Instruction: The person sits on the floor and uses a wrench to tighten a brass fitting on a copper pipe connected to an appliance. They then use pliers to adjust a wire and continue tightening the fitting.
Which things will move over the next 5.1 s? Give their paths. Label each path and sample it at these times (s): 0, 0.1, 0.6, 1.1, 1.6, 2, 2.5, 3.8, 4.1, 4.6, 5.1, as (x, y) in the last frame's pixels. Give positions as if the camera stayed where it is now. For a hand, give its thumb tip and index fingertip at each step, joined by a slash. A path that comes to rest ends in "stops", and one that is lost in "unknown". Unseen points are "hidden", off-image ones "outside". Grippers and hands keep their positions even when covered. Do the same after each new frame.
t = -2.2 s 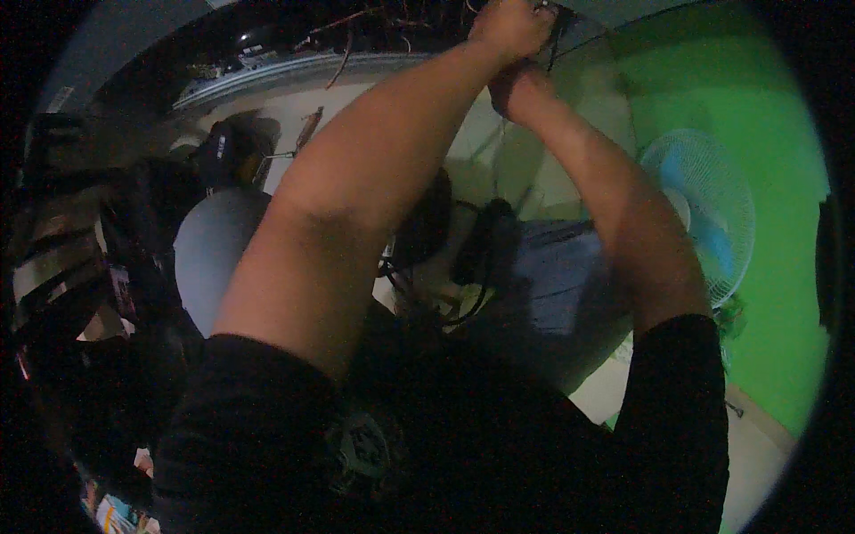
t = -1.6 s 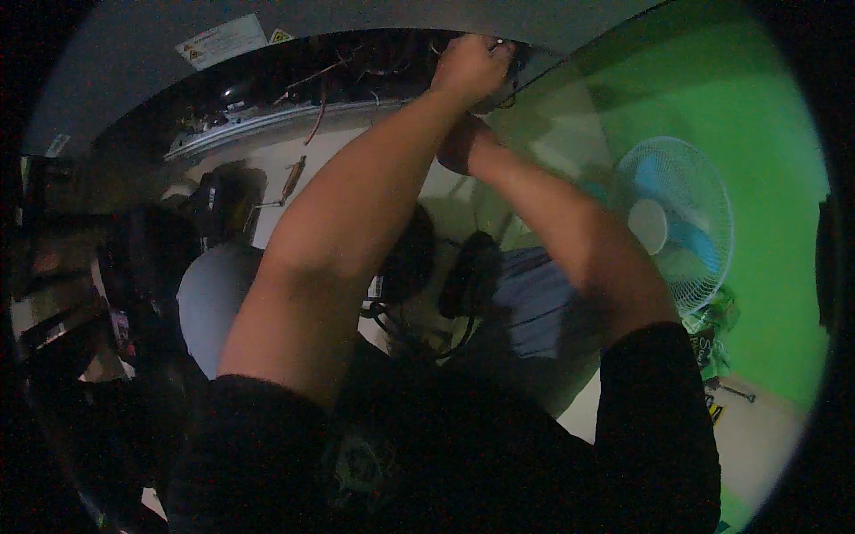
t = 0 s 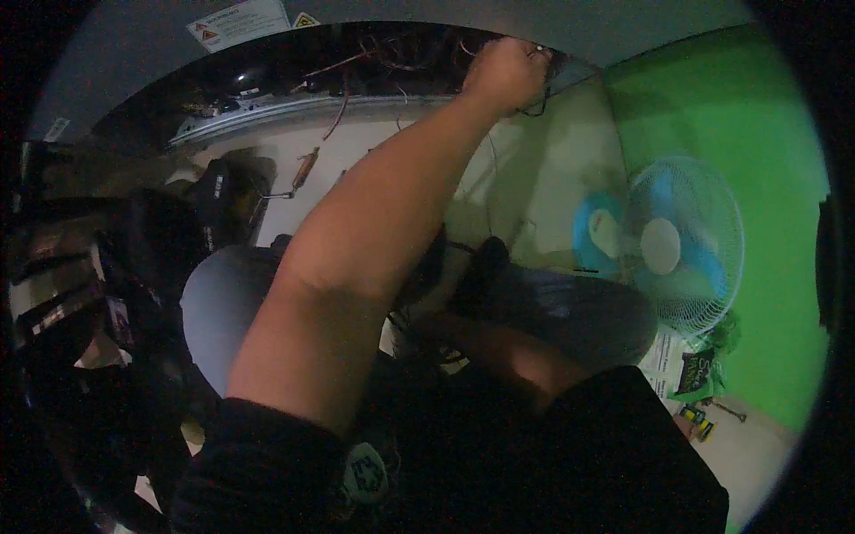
black hose with brass and silver fitting: (537, 52) (535, 46) (534, 46) (532, 46) (526, 48) (523, 52) (512, 62) (498, 75) stops
thin black wire: (540, 104) (538, 101) (537, 103) (536, 102) (536, 87) (536, 86) hidden (518, 109) (535, 121) (458, 338) hidden
left hand: (546, 59)/(541, 55) (546, 55)/(540, 51) (546, 54)/(539, 49) (545, 53)/(528, 51) (538, 51)/(519, 55) (532, 62)/(510, 58) (496, 68)/(494, 54) (477, 110)/(487, 106) (530, 138)/(525, 121) (326, 230)/(337, 181) (343, 179)/(352, 145)
right hand: (418, 344)/(414, 337) (418, 345)/(414, 339) (420, 350)/(416, 345) (449, 265)/(446, 258) (506, 134)/(501, 126) (500, 136)/(493, 127) (506, 128)/(494, 117) (555, 117)/(538, 107) (540, 137)/(530, 136) (409, 322)/(407, 313) (487, 110)/(484, 111)

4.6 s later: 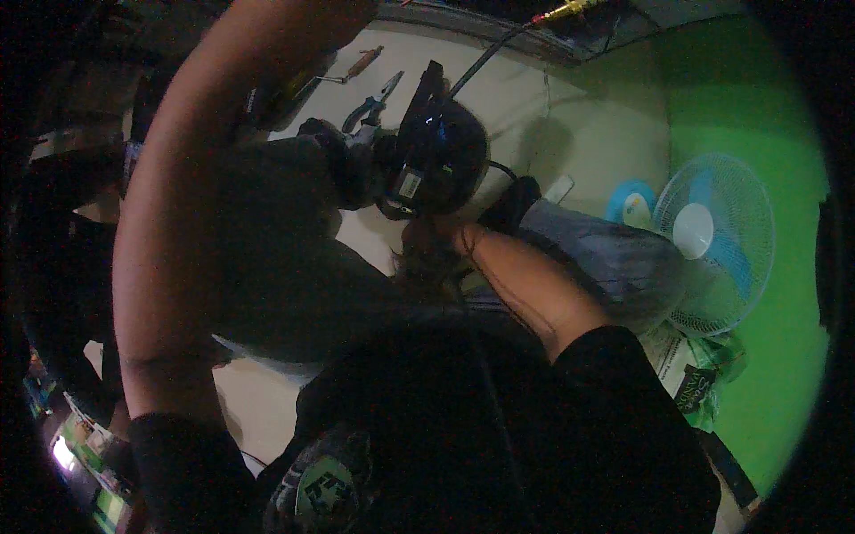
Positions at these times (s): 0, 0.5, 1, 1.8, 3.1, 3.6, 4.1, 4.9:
black hose with brass and silver fitting: (572, 8) (572, 8) (572, 8) hidden (592, 4) (593, 8) (584, 7) (584, 9)
left hand: (395, 24)/outside (415, 22)/(432, 2) (557, 22)/outside (594, 16)/(578, 3) outside/(567, 3) outside/(577, 2) (584, 9)/(590, 0) (585, 2)/(576, 9)
right hand: (422, 241)/(422, 233) (554, 48)/(551, 49) outside/(596, 1) outside/(596, 12) (587, 5)/(585, 8) (605, 5)/(601, 2) (604, 3)/(600, 6) outside/(596, 10)

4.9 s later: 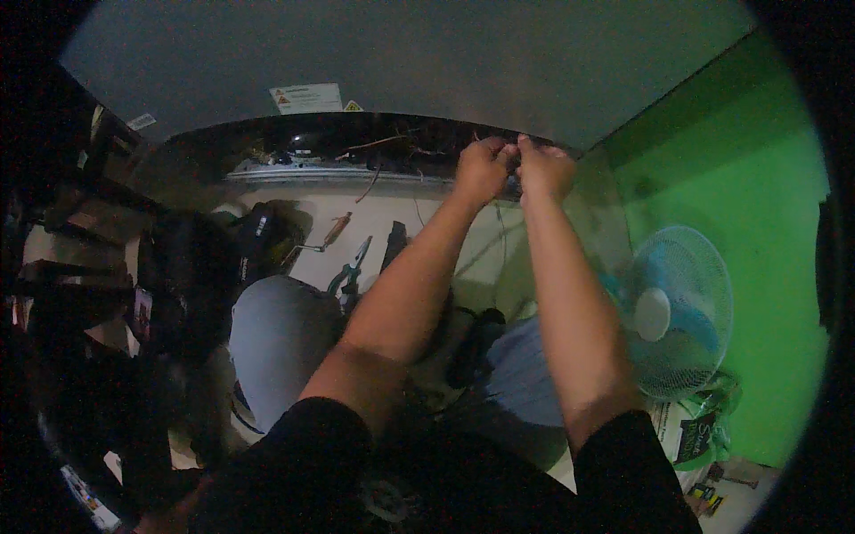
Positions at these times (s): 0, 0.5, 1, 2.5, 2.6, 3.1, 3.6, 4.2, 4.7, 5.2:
right hand: (517, 139)/(524, 148) (529, 148)/(528, 142) (528, 151)/(532, 151) (530, 154)/(531, 151) (525, 153)/(526, 146) (517, 151)/(514, 136) (530, 152)/(537, 159) (522, 147)/(527, 149) (533, 140)/(532, 145) (530, 146)/(530, 144)

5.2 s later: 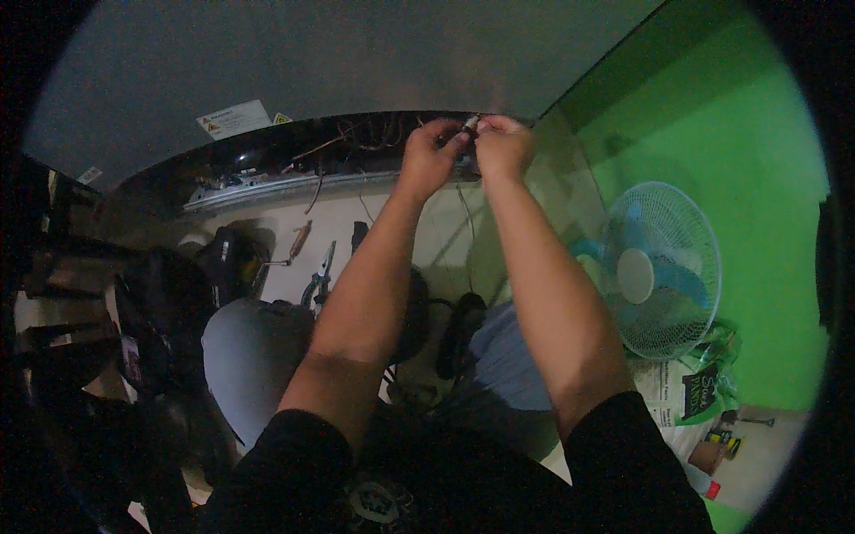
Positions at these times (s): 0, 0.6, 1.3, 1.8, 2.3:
black hose with brass and silver fitting: (468, 125) (468, 126) (470, 121) (461, 142) (443, 161)
left hand: (466, 134)/(462, 127) (467, 141)/(461, 129) (469, 128)/(466, 128) (445, 149)/(453, 156) (438, 170)/(444, 175)
right hand: (479, 123)/(479, 121) (488, 123)/(486, 121) (482, 119)/(491, 119) (471, 115)/(477, 115) (457, 140)/(451, 141)

